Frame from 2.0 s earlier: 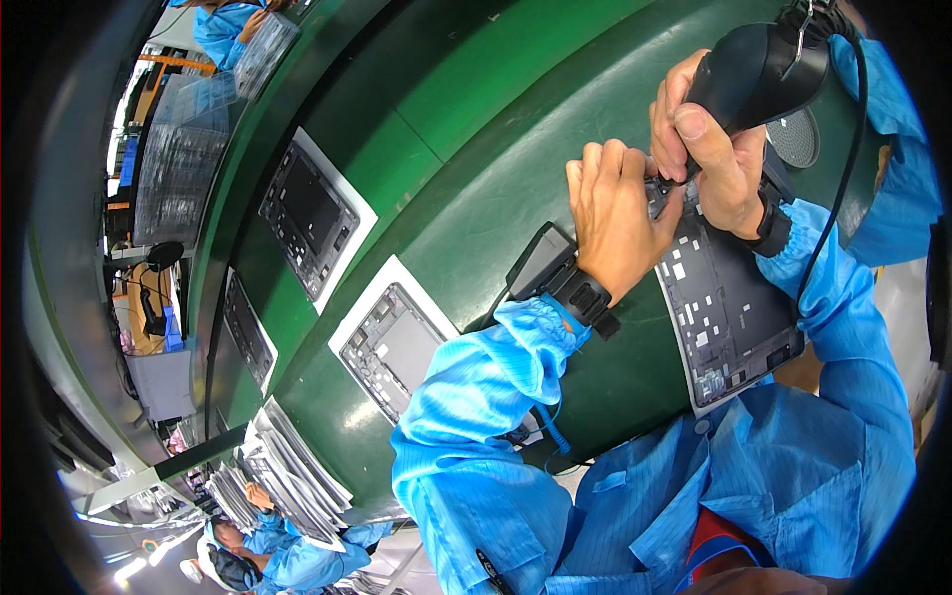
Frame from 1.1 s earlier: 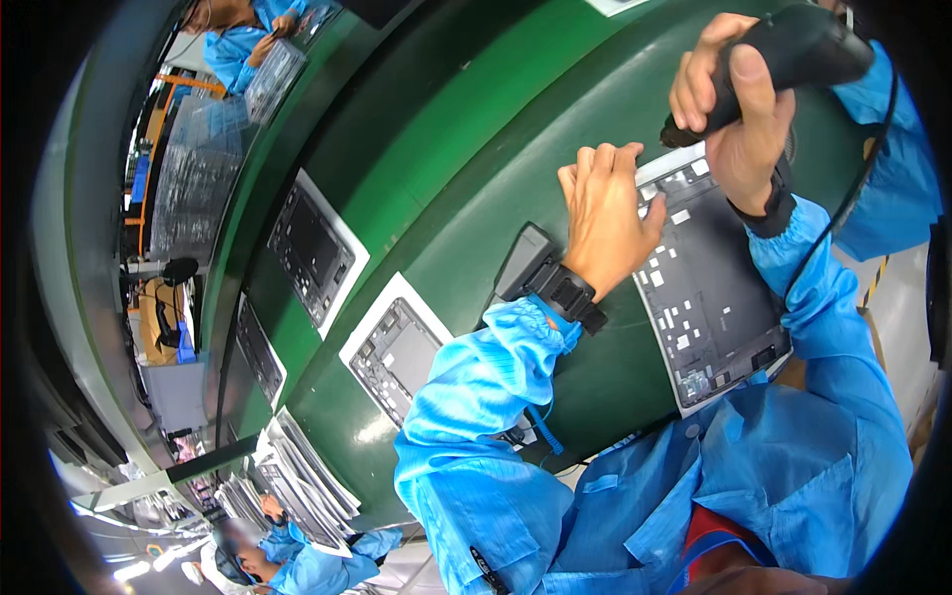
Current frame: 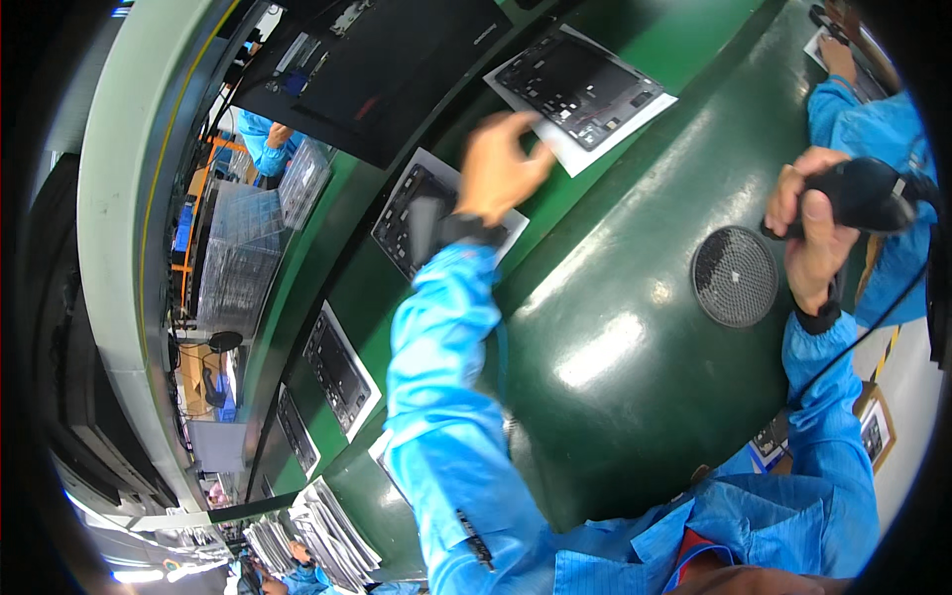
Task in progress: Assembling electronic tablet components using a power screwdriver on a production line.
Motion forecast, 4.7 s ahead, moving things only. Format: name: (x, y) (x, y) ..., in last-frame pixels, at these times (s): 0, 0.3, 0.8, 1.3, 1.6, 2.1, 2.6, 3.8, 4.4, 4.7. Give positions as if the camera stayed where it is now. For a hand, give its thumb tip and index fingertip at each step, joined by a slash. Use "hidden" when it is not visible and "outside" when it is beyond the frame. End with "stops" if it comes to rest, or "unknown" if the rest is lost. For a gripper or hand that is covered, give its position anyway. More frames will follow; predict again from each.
black power screwdriver: (848, 196) (834, 175) (833, 163) (832, 184) (825, 175) (821, 162) (817, 158) (690, 301) (682, 320) (676, 311)
tablet chassis on white sheet: (574, 88) (569, 87) (629, 389) (662, 402) (681, 410) stops
left hand: (537, 141)/(523, 126) (588, 142)/(582, 130) (664, 475)/(664, 474) (595, 352)/(584, 333) (619, 363)/(614, 344) (619, 363)/(616, 346) (621, 362)/(617, 344) (632, 356)/(623, 347) stops
right hand: (814, 193)/(799, 157) (792, 167)/(790, 149) (797, 162)/(781, 141) (802, 176)/(783, 159) (794, 176)/(773, 159) (790, 161)/(772, 147) (785, 156)/(769, 146) (646, 323)/(632, 287) (623, 346)/(624, 304) (616, 337)/(621, 304)

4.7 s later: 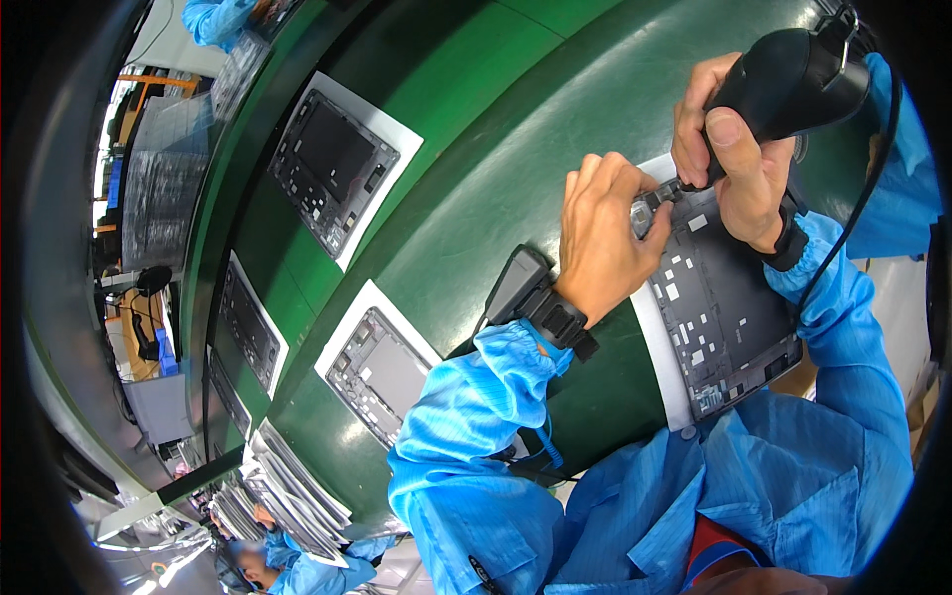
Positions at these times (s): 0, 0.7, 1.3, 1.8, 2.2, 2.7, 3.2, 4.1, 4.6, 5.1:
black power screwdriver: (776, 94) (780, 94) (885, 105) (880, 99) (877, 95) (877, 99) (775, 77) (755, 87) (756, 100) (757, 103)
left hand: (660, 207)/(649, 194) (662, 209)/(652, 192) (649, 226)/(678, 193) (654, 222)/(677, 192) (653, 220)/(677, 190) (654, 214)/(642, 193) (667, 205)/(643, 185) stops
right hand: (715, 113)/(693, 99) (710, 112)/(694, 99) (864, 82)/(845, 68) (854, 81)/(835, 70) (851, 77)/(832, 68) (853, 78)/(836, 64) (725, 94)/(678, 74) (699, 113)/(663, 96) (687, 134)/(668, 119) (683, 131)/(663, 107)

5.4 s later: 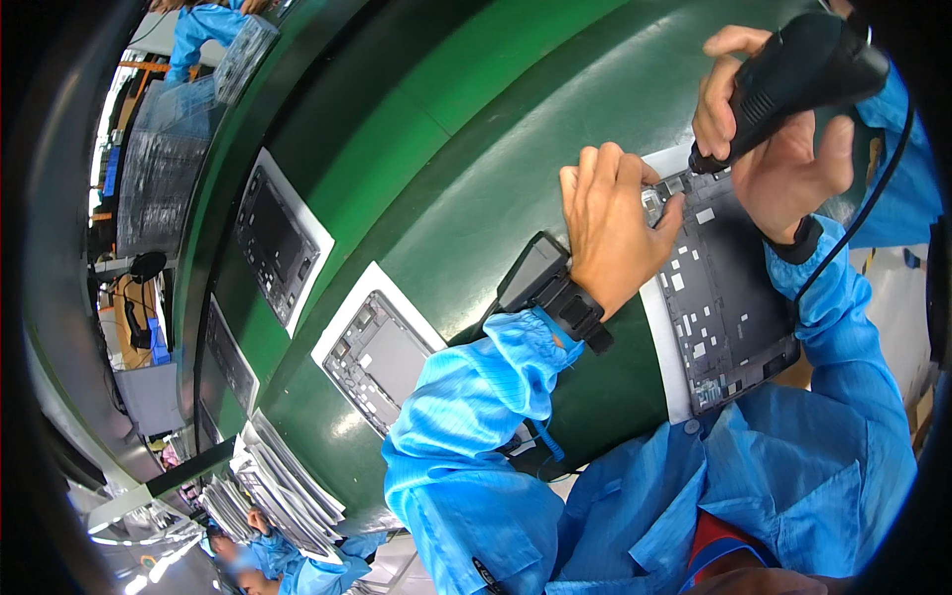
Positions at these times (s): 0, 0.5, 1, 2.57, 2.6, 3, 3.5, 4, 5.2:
tablet chassis on white sheet: (721, 289) (721, 289) (721, 289) (721, 289) (721, 289) (721, 289) (721, 289) (721, 289) (697, 272)
left hand: (670, 199)/(650, 184) (671, 200)/(650, 183) (669, 200)/(651, 183) (669, 203)/(650, 187) (670, 202)/(651, 186) (671, 200)/(652, 184) (670, 201)/(653, 186) (672, 202)/(660, 184) (723, 375)/(735, 355)
right hand: (861, 130)/(703, 41) (869, 109)/(709, 90) (868, 121)/(705, 91) (846, 76)/(690, 85) (848, 74)/(689, 83) (784, 102)/(688, 84) (710, 92)/(718, 88) (706, 96)/(714, 83) outside/(793, 16)

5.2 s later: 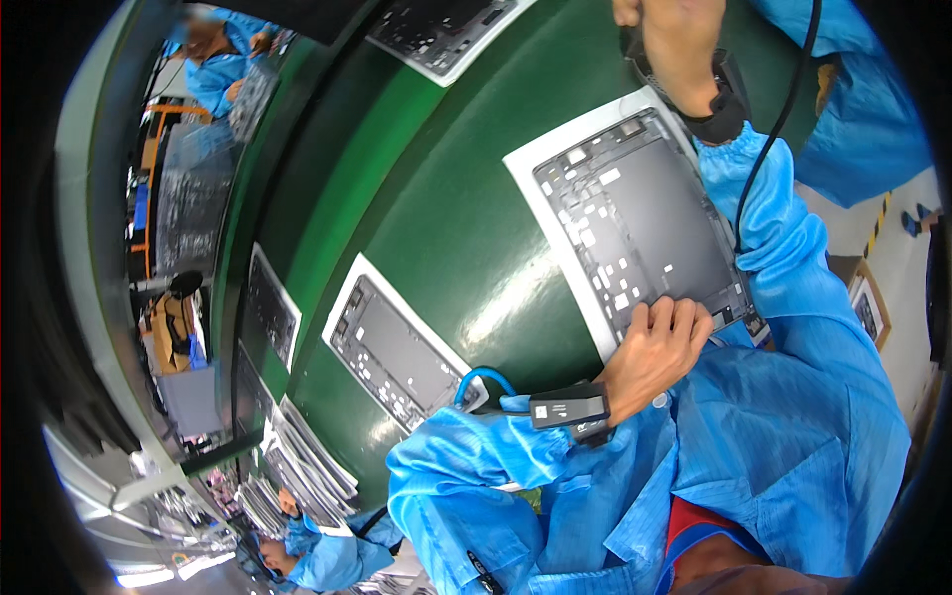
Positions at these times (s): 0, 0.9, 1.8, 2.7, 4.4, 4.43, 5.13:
tablet chassis on white sheet: (643, 235) (258, 169) (304, 183) stops
tablet chassis on white sheet: (443, 30) (443, 30) (407, 48) (420, 70) (656, 242) stops
left hand: (679, 332)/(686, 310) (315, 197)/(308, 155) (446, 102)/(436, 92) (449, 124)/(444, 109) (577, 184)/(568, 165) (577, 183)/(568, 164) (583, 175)/(572, 158)
right hand: outside outside outside outside outside outside (632, 4)/(598, 17)

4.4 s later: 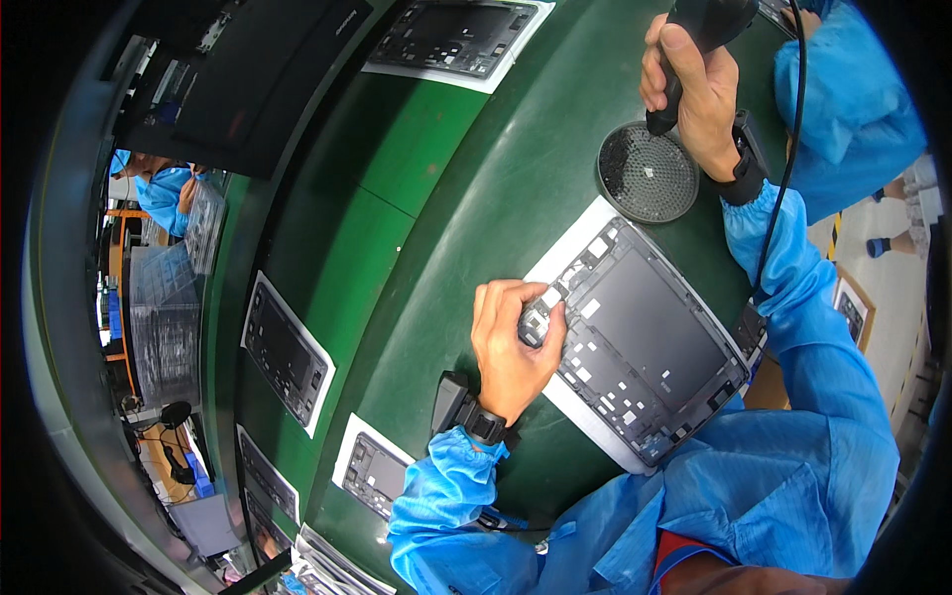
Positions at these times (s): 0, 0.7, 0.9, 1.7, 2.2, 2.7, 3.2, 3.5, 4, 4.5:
black power screwdriver: (696, 37) (662, 152) (606, 193) (583, 207) (582, 219) (586, 218) (754, 93) (744, 85) (744, 89) (653, 154)
left hand: (553, 307)/(542, 293) (558, 297)/(544, 285) (561, 297)/(548, 286) (565, 295)/(550, 285) (565, 295)/(551, 283) (565, 293)/(551, 281) (559, 309)/(568, 286) (558, 307)/(566, 282) (558, 307)/(566, 281) (561, 297)/(535, 290)
right hand: (674, 33)/(647, 39) (624, 178)/(567, 162) (562, 245)/(535, 217) (541, 258)/(524, 229) (532, 276)/(531, 244) (529, 272)/(526, 241) (722, 82)/(690, 87) (706, 83)/(677, 90) (712, 92)/(676, 88) (614, 172)/(553, 163)

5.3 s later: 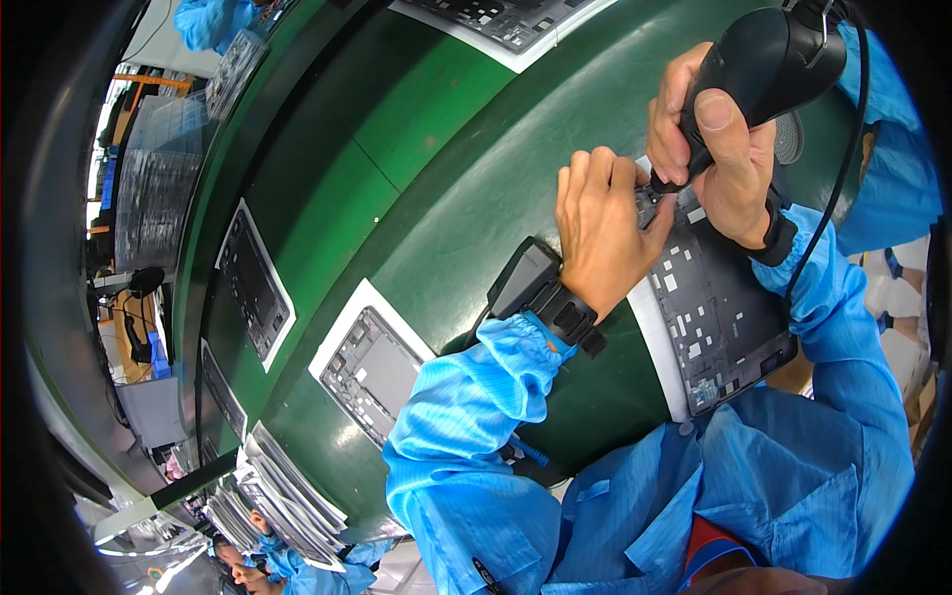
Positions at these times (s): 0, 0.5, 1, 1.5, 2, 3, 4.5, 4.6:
black power screwdriver: (756, 77) (758, 89) (756, 89) (752, 92) (758, 96) (858, 57) (739, 78) (745, 78)
left hand: (665, 200)/(638, 184) (665, 200)/(641, 185) (664, 199)/(643, 185) (663, 199)/(644, 183) (665, 200)/(645, 182) (635, 229)/(642, 201) (642, 225)/(642, 204) (644, 225)/(644, 204)
right hand: (717, 106)/(664, 95) (708, 112)/(668, 113) (701, 121)/(667, 117) (696, 118)/(662, 113) (693, 124)/(661, 111) (836, 39)/(789, 21) (686, 100)/(652, 105) (693, 98)/(659, 102)

